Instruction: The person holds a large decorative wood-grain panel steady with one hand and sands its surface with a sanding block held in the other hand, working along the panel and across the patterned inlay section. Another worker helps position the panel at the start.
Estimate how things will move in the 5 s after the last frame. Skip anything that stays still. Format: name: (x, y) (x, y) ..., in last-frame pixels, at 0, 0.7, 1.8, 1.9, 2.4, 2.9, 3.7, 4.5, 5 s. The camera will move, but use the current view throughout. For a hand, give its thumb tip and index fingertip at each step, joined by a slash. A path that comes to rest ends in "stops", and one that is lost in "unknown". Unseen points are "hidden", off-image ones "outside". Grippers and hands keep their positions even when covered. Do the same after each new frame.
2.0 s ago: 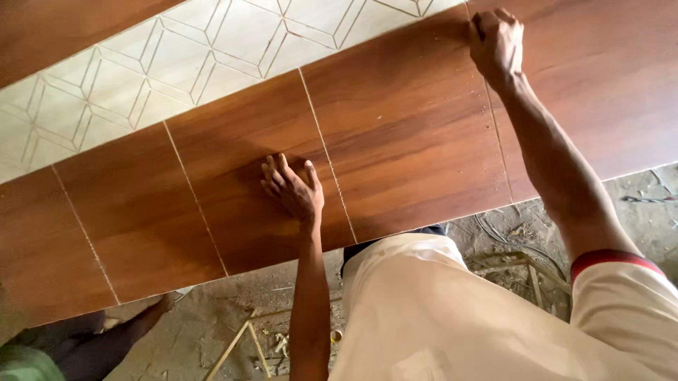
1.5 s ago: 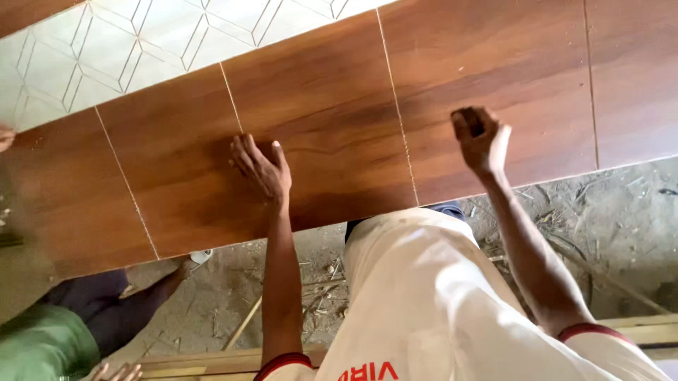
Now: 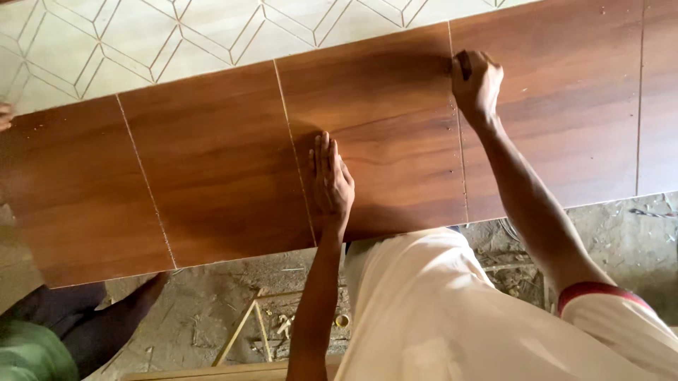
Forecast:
small dark sanding block: (463, 65) (473, 202) (468, 227) (467, 222) (453, 86) (464, 113) (340, 246) (330, 217) (316, 145)
left hand: (338, 156)/(332, 140) (336, 155)/(330, 137) (336, 156)/(329, 139) (337, 156)/(330, 139) (335, 154)/(329, 138) (269, 185)/(258, 174) (209, 189)/(198, 181) (213, 189)/(204, 181) (218, 187)/(208, 181)
right hand: (454, 55)/(458, 58) (465, 186)/(467, 186) (466, 216)/(467, 215) (465, 212)/(467, 212) (448, 75)/(451, 78) (458, 109)/(461, 111) (331, 241)/(335, 236) (322, 203)/(325, 203) (306, 136)/(311, 139)

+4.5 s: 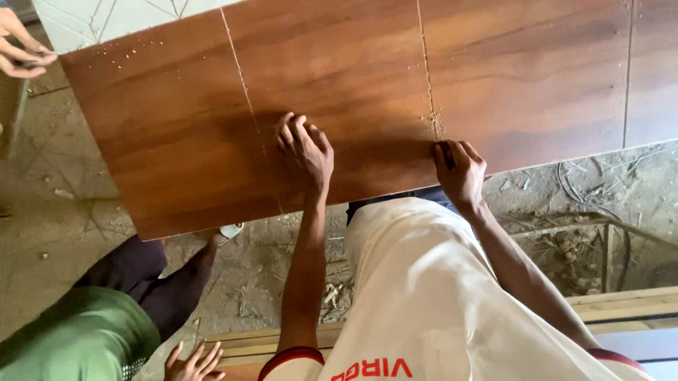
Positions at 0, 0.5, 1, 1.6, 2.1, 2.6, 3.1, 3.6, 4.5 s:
small dark sanding block: (447, 155) (436, 69) outside (431, 130) (444, 212) (325, 212) (310, 215) (305, 191) (287, 130)
left hand: (312, 127)/(302, 118) (314, 126)/(304, 119) (315, 126)/(303, 116) (309, 123)/(298, 114) (312, 136)/(302, 128) (150, 136)/(125, 133) (151, 144)/(118, 139) (160, 150)/(127, 145) (170, 146)/(138, 141)
right hand: (437, 138)/(441, 139) (425, 57)/(429, 62) outside (427, 121)/(430, 125) (433, 206)/(436, 205) (316, 207)/(320, 203) (303, 210)/(306, 207) (299, 185)/(301, 185) (278, 121)/(283, 125)

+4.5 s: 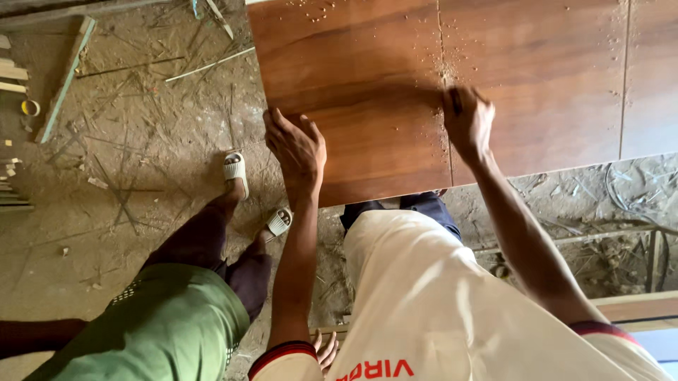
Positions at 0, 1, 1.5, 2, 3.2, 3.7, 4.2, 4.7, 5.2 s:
small dark sanding block: (454, 101) (448, 63) (444, 9) outside (446, 143) (514, 167) outside outside outside
left hand: (304, 116)/(273, 109) (304, 115)/(273, 107) (305, 117)/(275, 109) (305, 115)/(275, 107) (299, 115)/(269, 108) (295, 115)/(266, 108) (272, 106)/(239, 114) (268, 113)/(237, 123) (271, 119)/(239, 126)
right hand: (445, 91)/(449, 95) (435, 39)/(440, 44) outside outside (441, 131)/(444, 138) (499, 161)/(501, 157) outside outside outside

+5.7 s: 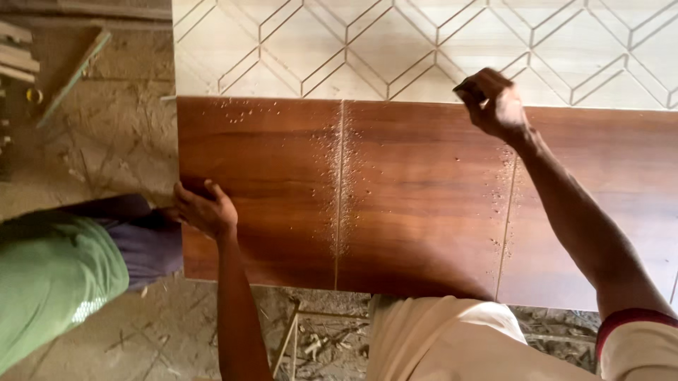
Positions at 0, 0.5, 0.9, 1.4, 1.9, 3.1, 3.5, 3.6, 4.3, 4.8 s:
small dark sanding block: (471, 94) (407, 87) (412, 80) (396, 106) (351, 78) (275, 30) (270, 25) (311, 61) (346, 100) (310, 78)
left hand: (206, 177)/(174, 181) (215, 178)/(178, 180) (221, 172)/(187, 174) (215, 103)/(200, 111) (214, 98)/(212, 116) (219, 107)/(213, 123) (218, 105)/(211, 121) (216, 105)/(211, 120) stops
right hand: (458, 90)/(460, 93) (395, 84)/(400, 84) (401, 77)/(405, 81) (382, 95)/(388, 97) (336, 75)/(344, 74) (260, 22)/(266, 26) (255, 20)/(262, 23) (297, 56)/(302, 56) (336, 98)/(340, 97) (297, 72)/(298, 72)

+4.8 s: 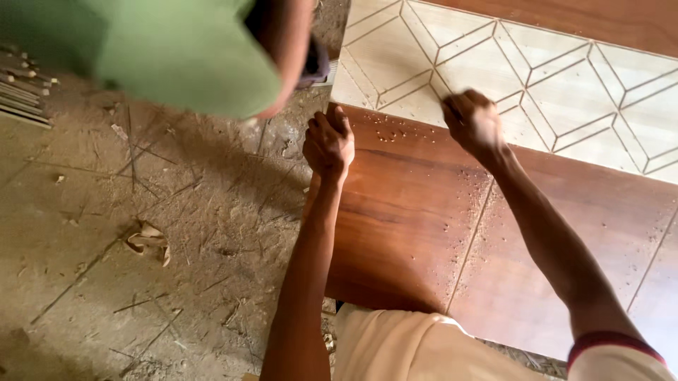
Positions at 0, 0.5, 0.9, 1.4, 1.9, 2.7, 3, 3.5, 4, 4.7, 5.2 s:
small dark sanding block: (452, 108) (441, 85) (424, 91) (446, 78) (448, 68) (401, 89) (397, 91) (419, 2) (452, 58) (482, 97) (544, 97)
right hand: (441, 99)/(441, 99) (422, 76)/(426, 77) (414, 92)/(404, 94) (435, 76)/(425, 79) (434, 65)/(433, 66) (392, 86)/(396, 91) (386, 84)/(389, 92) outside (435, 54)/(441, 57) (470, 78)/(474, 81) (530, 86)/(529, 87)

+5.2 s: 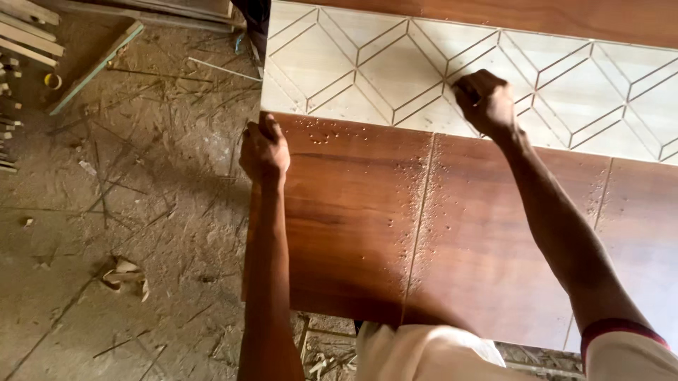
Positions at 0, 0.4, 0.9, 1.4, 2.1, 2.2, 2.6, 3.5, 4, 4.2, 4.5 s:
small dark sanding block: (468, 91) (411, 36) (450, 52) (415, 23) (479, 133) (476, 133) (439, 98) (440, 86) (388, 122) (450, 82) (541, 77)
left hand: (270, 117)/(260, 132) (268, 119)/(257, 133) (267, 121)/(257, 135) (268, 121)/(258, 135) (325, 143)/(292, 129) (331, 147)/(298, 133) (330, 148)/(298, 136) (332, 145)/(298, 133) (329, 146)/(296, 134) stops
right hand: (453, 82)/(454, 83) (400, 23)/(401, 29) (434, 44)/(436, 47) (400, 5)/(401, 11) (468, 130)/(470, 126) (465, 131)/(467, 127) (433, 93)/(434, 99) (425, 83)/(423, 87) (387, 114)/(379, 117) (437, 81)/(436, 85) (525, 74)/(536, 81)

